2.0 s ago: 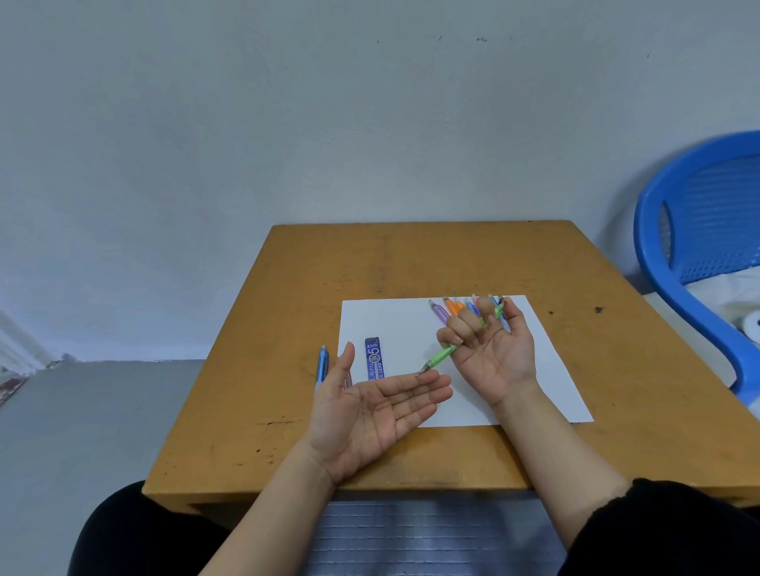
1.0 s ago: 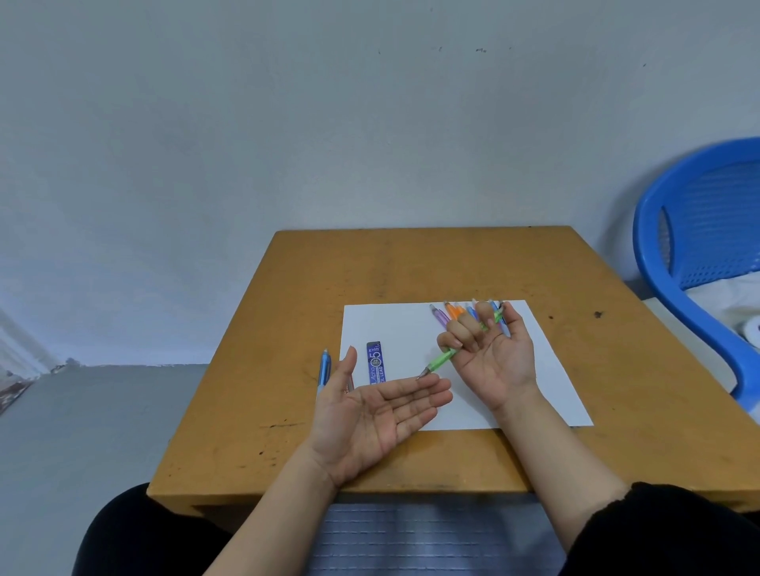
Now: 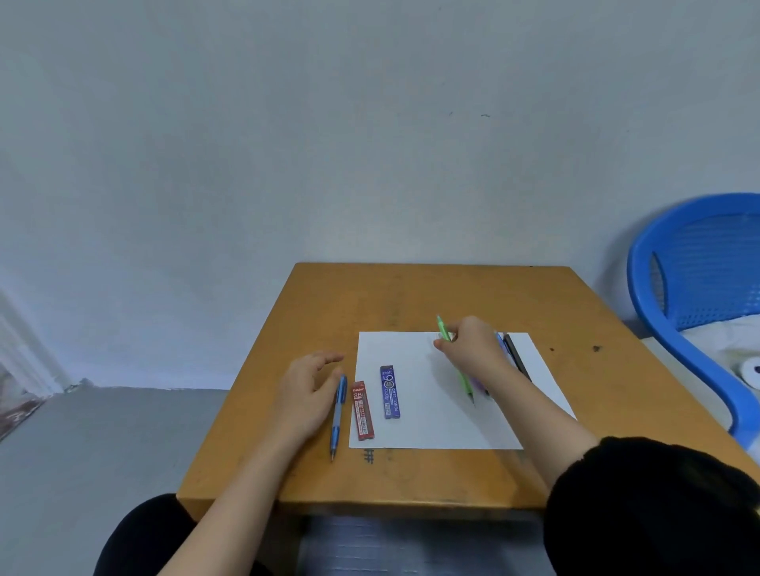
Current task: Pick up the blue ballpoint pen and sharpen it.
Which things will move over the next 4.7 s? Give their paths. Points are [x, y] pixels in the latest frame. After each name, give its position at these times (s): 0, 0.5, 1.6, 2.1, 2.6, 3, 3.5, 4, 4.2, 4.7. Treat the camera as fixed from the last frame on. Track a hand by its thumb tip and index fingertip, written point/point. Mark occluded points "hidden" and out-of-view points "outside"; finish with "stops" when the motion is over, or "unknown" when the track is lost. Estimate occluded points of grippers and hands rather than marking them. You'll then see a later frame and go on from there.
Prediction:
green mechanical pencil: [455, 359] [437, 346] [437, 333] stops
blue mechanical pencil: [337, 416] [337, 416] [326, 408] [333, 398] [358, 357] [408, 356] [418, 338] [400, 340] [398, 339] [384, 332]
small translucent pencil cap: hidden hidden hidden hidden hidden [411, 317] [452, 325] [445, 333] [442, 336] [434, 339]
left hand: [340, 365]/[344, 354] [332, 374]/[328, 355] [312, 378]/[315, 360] [309, 378]/[315, 360] [311, 377]/[316, 361] [339, 367]/[346, 357] [395, 364]/[390, 350] [383, 362]/[378, 353] [379, 360]/[377, 353] [367, 355]/[368, 345]
right hand: [435, 338]/[441, 332] [440, 345]/[437, 326] [332, 397]/[348, 397] [333, 383]/[354, 386] [363, 348]/[374, 363] [409, 351]/[402, 344] [416, 351]/[419, 328] [433, 337]/[419, 328] [443, 332]/[428, 326] [434, 342]/[431, 329]

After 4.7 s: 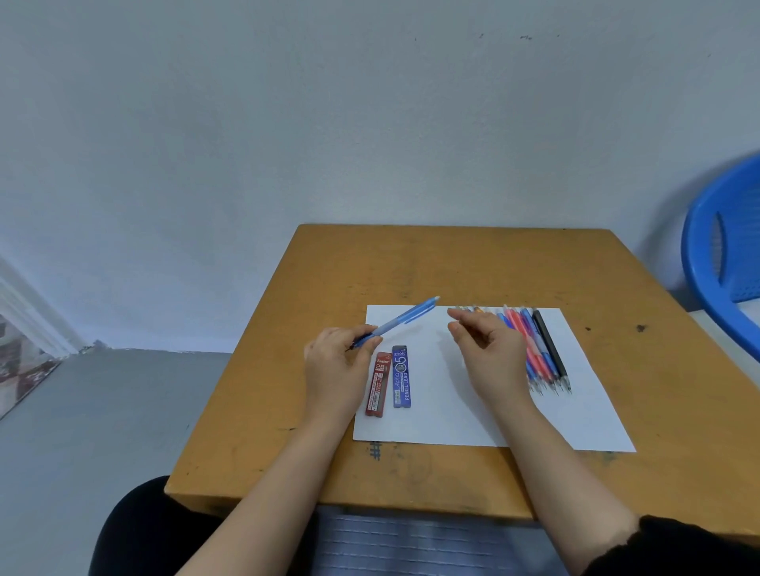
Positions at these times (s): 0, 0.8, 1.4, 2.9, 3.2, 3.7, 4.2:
blue mechanical pencil: [393, 323] [388, 321] [396, 326] [451, 374] [450, 379] [449, 384] [461, 397]
small translucent pencil cap: [452, 318] [432, 355] stops
right hand: [453, 322]/[450, 307] [434, 349]/[430, 341] [445, 325]/[451, 298] [448, 336]/[456, 313] [442, 341]/[449, 319] [449, 343]/[447, 326] [434, 331]/[425, 318]

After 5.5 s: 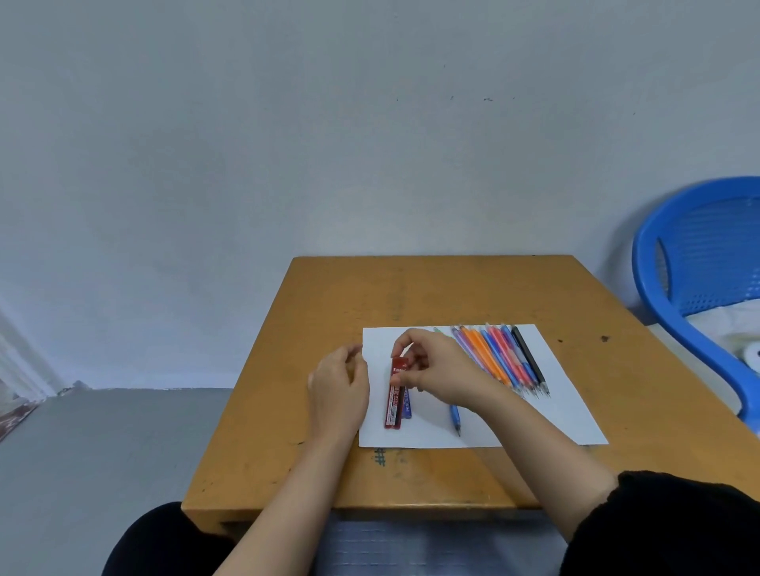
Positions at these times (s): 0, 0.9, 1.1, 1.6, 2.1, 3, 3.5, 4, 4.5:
red pencil lead case: [395, 393] [410, 359] [412, 362] [423, 370] [431, 330] [437, 333] [428, 343] [434, 338] [436, 336]
left hand: [356, 353]/[363, 344] [407, 371]/[402, 354] [409, 374]/[405, 357] [420, 381]/[412, 363] [408, 355]/[400, 332] [375, 341]/[408, 341] [384, 349]/[415, 346] [384, 350]/[416, 344] [390, 346]/[417, 341]
right hand: [391, 378]/[392, 358] [435, 348]/[425, 330] [436, 348]/[426, 331] [452, 335]/[435, 341] [429, 331]/[431, 298] [448, 330]/[450, 290] [445, 340]/[428, 336] [455, 337]/[441, 314] [456, 330]/[442, 313]

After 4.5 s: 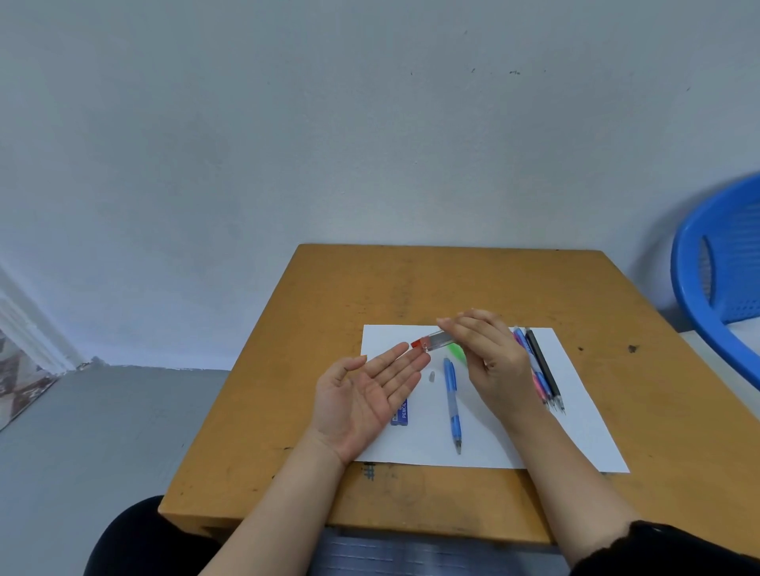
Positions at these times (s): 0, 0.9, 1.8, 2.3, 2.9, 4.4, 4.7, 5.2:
red pencil lead case: [439, 340] [434, 341] [472, 324] [477, 322] [481, 320] [417, 357] [387, 372] [386, 394]
left hand: [384, 353]/[417, 345] [394, 367]/[403, 351] [398, 369]/[399, 349] [400, 375]/[398, 350] [401, 375]/[398, 349] [369, 365]/[364, 356] [355, 361]/[350, 354] [354, 359]/[346, 355]
right hand: [462, 334]/[447, 315] [456, 336]/[441, 323] [464, 330]/[463, 312] [466, 325]/[467, 299] [466, 324]/[477, 284] [420, 337]/[414, 317] [388, 354]/[383, 338] [381, 370]/[381, 359]

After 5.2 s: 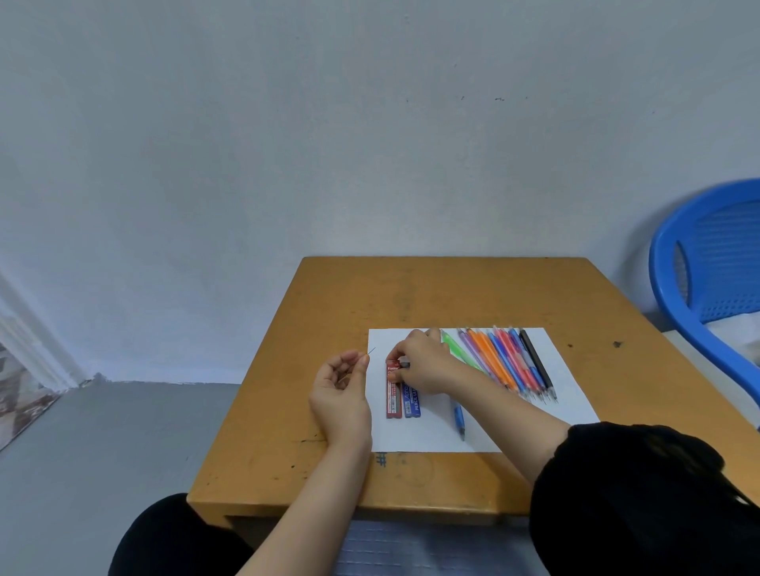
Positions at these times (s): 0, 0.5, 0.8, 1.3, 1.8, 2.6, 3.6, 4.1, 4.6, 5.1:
blue mechanical pencil: [458, 411] [458, 411] [458, 411] [458, 411] [458, 411] [456, 397] [465, 343] [466, 344] [467, 337] [482, 342]
thin pencil lead: [369, 352] [380, 353] [383, 355] [402, 350] [413, 351] [417, 356] [399, 343] [412, 349] [405, 342] [418, 368]
tiny white pencil eraser: hidden hidden hidden hidden hidden hidden [426, 334] [437, 347] [440, 332] [449, 324]
left hand: [364, 357]/[356, 353] [376, 359]/[369, 356] [379, 359]/[372, 357] [389, 360]/[385, 352] [395, 362]/[395, 358] [391, 364]/[401, 366] [380, 357]/[386, 356] [387, 361]/[396, 358] [381, 359]/[394, 354] [406, 383]/[413, 377]
right hand: [387, 368]/[386, 359] [388, 342]/[386, 342] [387, 346]/[386, 347] [410, 332]/[413, 334] [430, 333]/[429, 337] [440, 377]/[439, 348] [461, 343]/[445, 325] [479, 348]/[460, 332] [476, 340]/[463, 324] [477, 343]/[467, 321]

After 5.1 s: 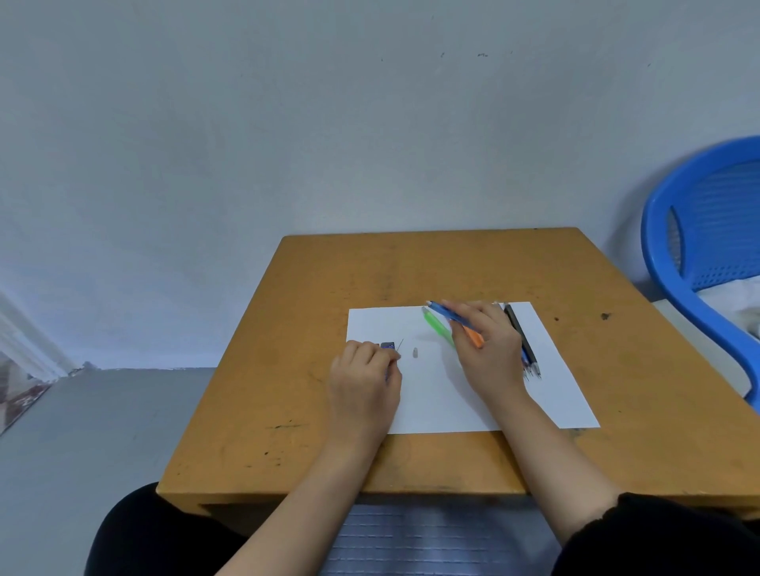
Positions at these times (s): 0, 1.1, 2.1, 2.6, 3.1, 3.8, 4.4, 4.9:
blue mechanical pencil: [461, 319] [425, 331] [417, 331] [414, 333] [377, 324] [378, 324] [371, 320] [370, 319]
tiny white pencil eraser: [427, 302] [466, 302] [459, 311] [459, 313] [430, 349] [426, 354] stops
left hand: [385, 363]/[392, 358] [404, 350]/[400, 327] [383, 355]/[390, 328] [381, 353]/[387, 329] [361, 344]/[359, 325] [361, 344]/[360, 326] [356, 344]/[353, 325] [355, 343]/[353, 325]
right hand: [457, 320]/[447, 297] [431, 330]/[431, 310] [460, 311]/[451, 306] [462, 310]/[452, 308] [431, 338]/[430, 338] [418, 321]/[411, 316] [396, 341]/[387, 336] [405, 336]/[401, 341]

